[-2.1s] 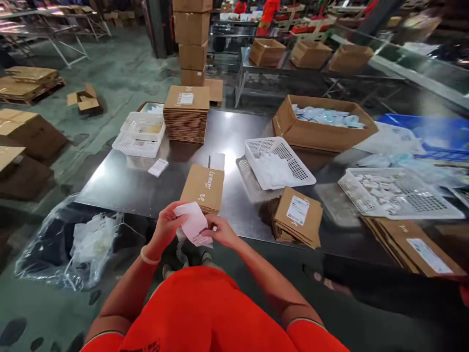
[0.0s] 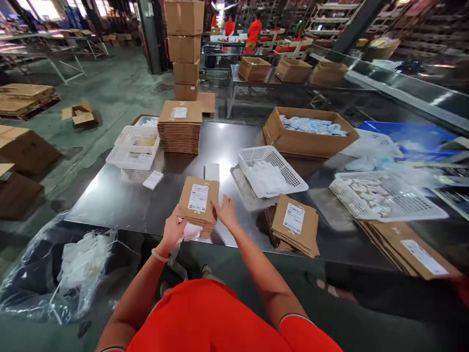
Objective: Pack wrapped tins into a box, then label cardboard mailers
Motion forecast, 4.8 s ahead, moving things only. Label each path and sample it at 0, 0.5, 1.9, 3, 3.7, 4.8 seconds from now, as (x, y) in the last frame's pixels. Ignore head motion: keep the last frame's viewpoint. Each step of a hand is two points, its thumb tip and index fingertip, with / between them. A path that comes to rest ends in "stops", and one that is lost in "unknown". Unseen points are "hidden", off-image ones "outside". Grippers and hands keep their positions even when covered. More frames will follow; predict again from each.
brown cardboard mailer: (199, 199) (296, 211) (298, 223) (298, 223) (298, 223) hidden
brown cardboard mailer: hidden (198, 200) (198, 200) (198, 200) (199, 199) (292, 230)
strip of label backing paper: (190, 233) (205, 238) (191, 239) (180, 243) (186, 238) (182, 246)
white shipping label: (198, 198) (295, 211) (296, 221) (296, 221) (296, 221) hidden
white shipping label: hidden hidden (192, 225) (197, 199) (200, 197) (289, 227)
left hand: (186, 220)/(180, 206) (201, 237)/(196, 228) (197, 238)/(195, 232) (181, 231)/(181, 229) (186, 218)/(184, 205) (169, 234)/(170, 227)
right hand: (213, 202)/(218, 198) (301, 222)/(307, 221) (204, 212)/(202, 215) (186, 195)/(197, 182) (210, 206)/(212, 204) (184, 226)/(186, 222)

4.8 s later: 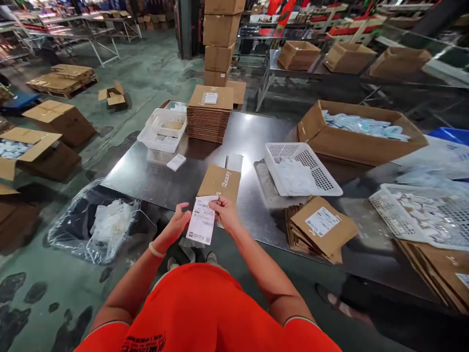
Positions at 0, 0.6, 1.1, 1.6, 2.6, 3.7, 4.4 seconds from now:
white shipping label: (204, 207) (198, 204) (200, 202) (195, 205) (193, 203) (203, 216) (199, 211)
left hand: (191, 208)/(191, 204) (200, 212)/(198, 202) (202, 204)/(197, 195) (197, 206)/(195, 197) (197, 205)/(193, 197) (195, 211)/(199, 216) (195, 206)/(196, 210)
right hand: (207, 203)/(207, 201) (199, 207)/(205, 197) (203, 211)/(205, 198) (207, 195)/(208, 190) (205, 210)/(207, 215) (200, 212)/(198, 218) (202, 207)/(207, 207)

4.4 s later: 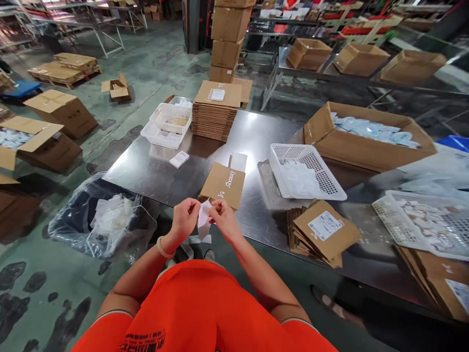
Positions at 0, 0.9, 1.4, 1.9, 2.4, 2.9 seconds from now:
strip of label backing paper: (204, 221) (234, 235) (242, 236) (243, 237) (241, 235) (239, 236)
white shipping label: (203, 210) (217, 172) (224, 179) stops
left hand: (200, 205)/(200, 209) (207, 176)/(208, 180) (226, 192)/(229, 193) (224, 194)/(228, 197) (229, 197)/(226, 200) (233, 190)/(225, 170)
right hand: (206, 207)/(211, 207) (238, 236)/(243, 240) (244, 236)/(249, 239) (245, 236)/(249, 239) (242, 234)/(247, 237) (239, 235)/(244, 239)

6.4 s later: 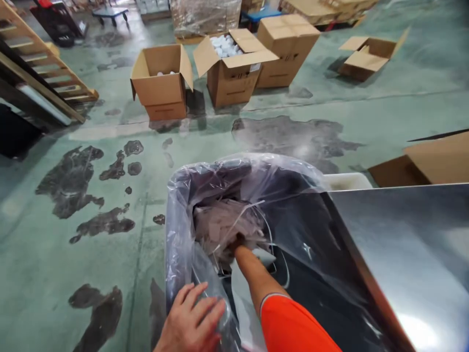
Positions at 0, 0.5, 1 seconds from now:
left hand: (213, 324)/(219, 301) (269, 319)/(268, 329) unknown

